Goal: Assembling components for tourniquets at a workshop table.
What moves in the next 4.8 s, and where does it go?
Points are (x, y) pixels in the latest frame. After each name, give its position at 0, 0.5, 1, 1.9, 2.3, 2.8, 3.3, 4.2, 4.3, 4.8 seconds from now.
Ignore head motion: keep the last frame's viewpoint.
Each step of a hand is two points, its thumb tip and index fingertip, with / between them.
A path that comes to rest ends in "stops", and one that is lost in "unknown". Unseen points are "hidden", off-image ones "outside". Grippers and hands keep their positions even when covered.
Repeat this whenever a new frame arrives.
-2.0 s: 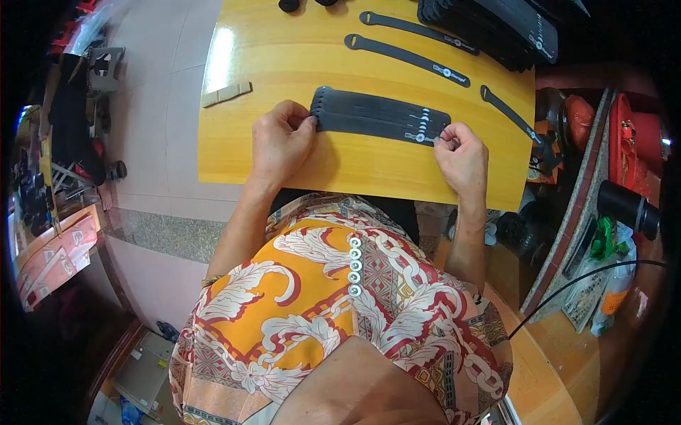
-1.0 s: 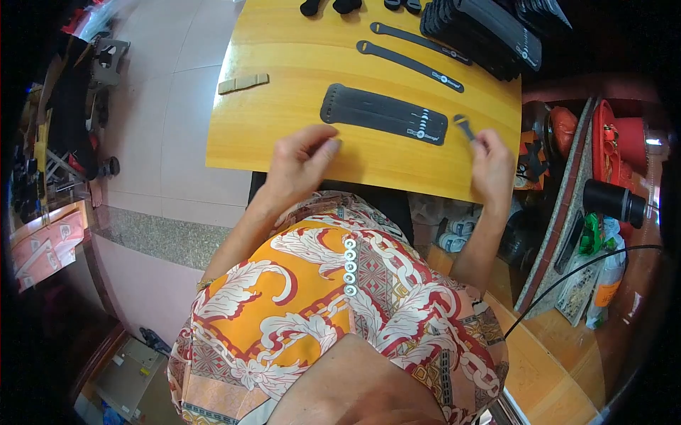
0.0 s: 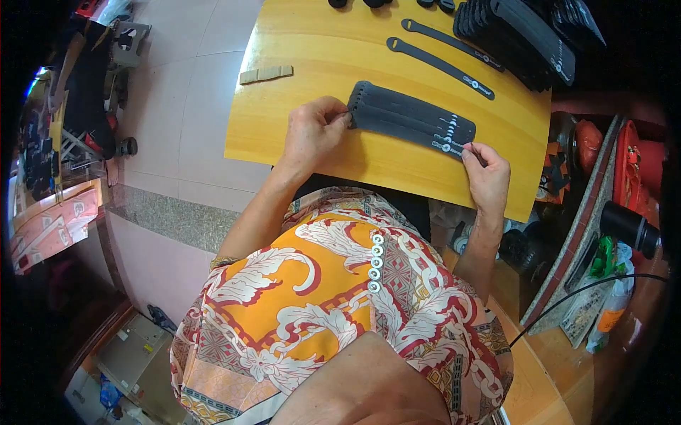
black strap with white logo: (443, 66) (443, 66) (443, 66) (443, 65) (407, 135) (407, 146) (404, 134) stops
left hand: (346, 115)/(343, 113) (345, 114)/(341, 112) (346, 114)/(340, 112) (328, 108)/(322, 104) (361, 129)/(363, 105) (355, 134)/(351, 128) (342, 117)/(341, 117) (340, 118)/(335, 117) (340, 119)/(334, 118) (342, 119)/(324, 116)
right hand: (465, 151)/(467, 147) (464, 147)/(466, 148) (461, 148)/(465, 150) (447, 69)/(447, 61) (439, 134)/(434, 130) (461, 167)/(464, 165) (461, 152)/(463, 148) (457, 150)/(462, 151) (457, 151)/(461, 152) (460, 150)/(473, 150)

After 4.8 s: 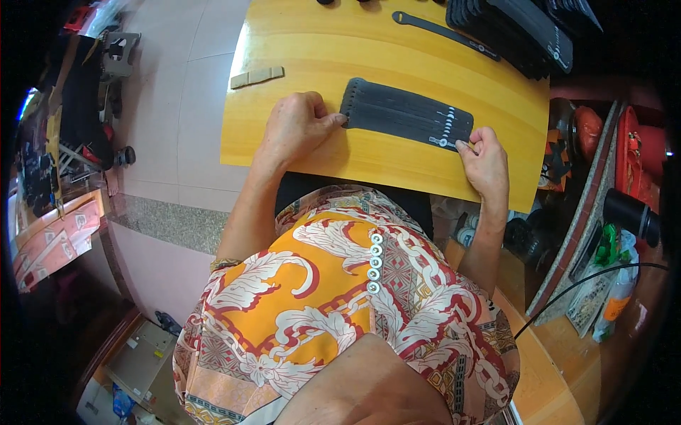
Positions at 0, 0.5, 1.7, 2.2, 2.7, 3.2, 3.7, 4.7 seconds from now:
black strap with white logo: (448, 33) (447, 33) (402, 150) (402, 137) stops
tan cardboard strip: (257, 76) (257, 76) (257, 76) (257, 76) (257, 76) (257, 76) (257, 76) (327, 97)
left hand: (338, 118)/(319, 116) (328, 110)/(320, 113) (345, 141)/(348, 136) (340, 122)/(337, 120) (334, 120)/(330, 120) (336, 121)/(330, 121) (340, 122)/(333, 114) (326, 109)/(333, 96)
right hand: (459, 142)/(472, 142) (439, 44)/(435, 34) (461, 164)/(458, 157) (460, 152)/(463, 148) (456, 148)/(460, 147) (456, 147)/(460, 147) (456, 147)/(466, 146) (476, 137)/(476, 141)

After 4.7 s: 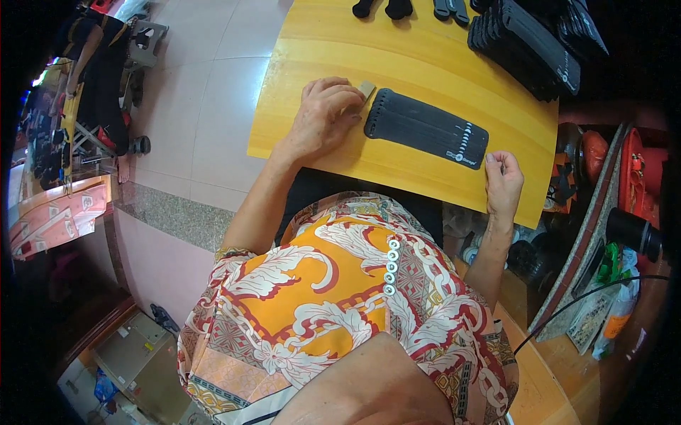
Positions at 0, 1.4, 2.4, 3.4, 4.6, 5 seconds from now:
left hand: (353, 114)/(361, 103) (359, 111)/(368, 99) (362, 96)/(367, 75) (427, 126)/(436, 94) (370, 71)/(385, 58) (383, 111)/(395, 98)
right hand: (490, 154)/(489, 158) (487, 154)/(488, 156) (494, 145)/(491, 141) (478, 106)/(478, 100) (484, 138)/(496, 143) (471, 140)/(494, 142)

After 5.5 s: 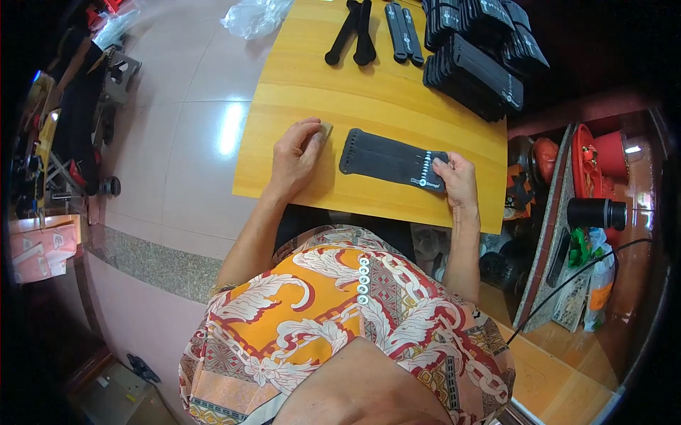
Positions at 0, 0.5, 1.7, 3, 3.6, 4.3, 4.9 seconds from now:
sheet of overlapped black straps: (395, 160) (436, 88) (389, 154) (491, 73) (482, 72) stops
left hand: (320, 136)/(318, 126) (312, 130)/(317, 124) (319, 119)/(335, 120) (456, 45)/(448, 34) (448, 52)/(439, 42) (479, 88)/(495, 63) outside
right hand: (435, 160)/(433, 160) (522, 122)/(514, 113) (457, 153)/(450, 154) (524, 94)/(531, 91) (512, 90)/(515, 95) (534, 117)/(539, 117) (374, 126)/(377, 123)

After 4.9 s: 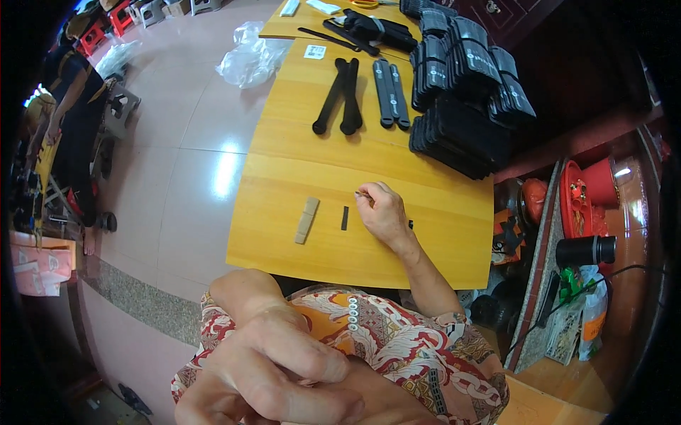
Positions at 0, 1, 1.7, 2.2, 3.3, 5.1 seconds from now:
tan cardboard strip: (306, 220) (306, 220) (306, 220) (306, 220) (306, 220) (304, 178)
narrow bundle of black straps: (331, 97) (331, 97) (332, 92) (326, 97) (294, 95) (258, 189)
left hand: outside (116, 228)/(114, 206) (328, 130)/(321, 114) (310, 112)/(314, 110) (279, 99)/(291, 111) (261, 211)/(269, 202)
right hand: (360, 195)/(363, 191) (336, 176)/(336, 179) (345, 110)/(361, 103) (340, 104)/(353, 94) (331, 106)/(345, 98) (318, 184)/(328, 168)

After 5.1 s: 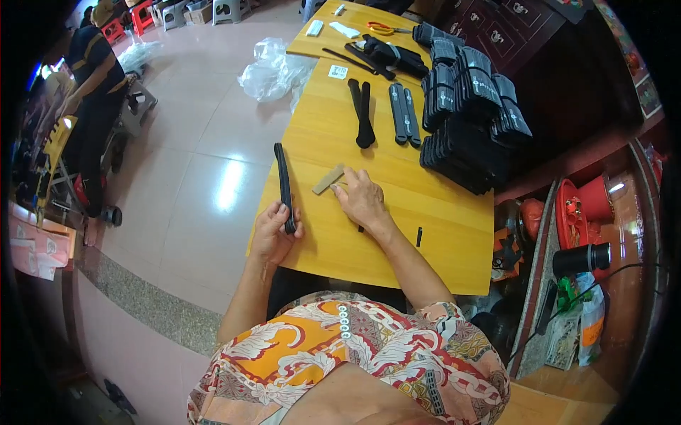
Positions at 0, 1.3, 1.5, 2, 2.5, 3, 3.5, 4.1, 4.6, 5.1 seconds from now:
tan cardboard strip: (329, 180) (326, 159) stops
narrow bundle of black straps: (284, 186) (306, 191) (337, 197) (355, 229) (358, 233) (362, 233) (365, 228) (356, 209) (349, 200) (343, 200)
left hand: (287, 206)/(293, 199) (306, 218)/(315, 205) (323, 218)/(343, 211) (334, 234)/(345, 242) (339, 236)/(350, 242) (346, 237)/(354, 245) (350, 236)/(359, 244) (344, 229)/(356, 231) (339, 229)/(349, 225) (333, 230)/(341, 226)
right hand: (338, 188)/(348, 174) (365, 219)/(364, 209) (379, 235)/(375, 227) (351, 266)/(351, 258) (350, 272)/(348, 264) (357, 276)/(355, 269) (362, 276)/(360, 265) (362, 270)/(362, 264) (357, 266)/(353, 278) (349, 267)/(352, 271)

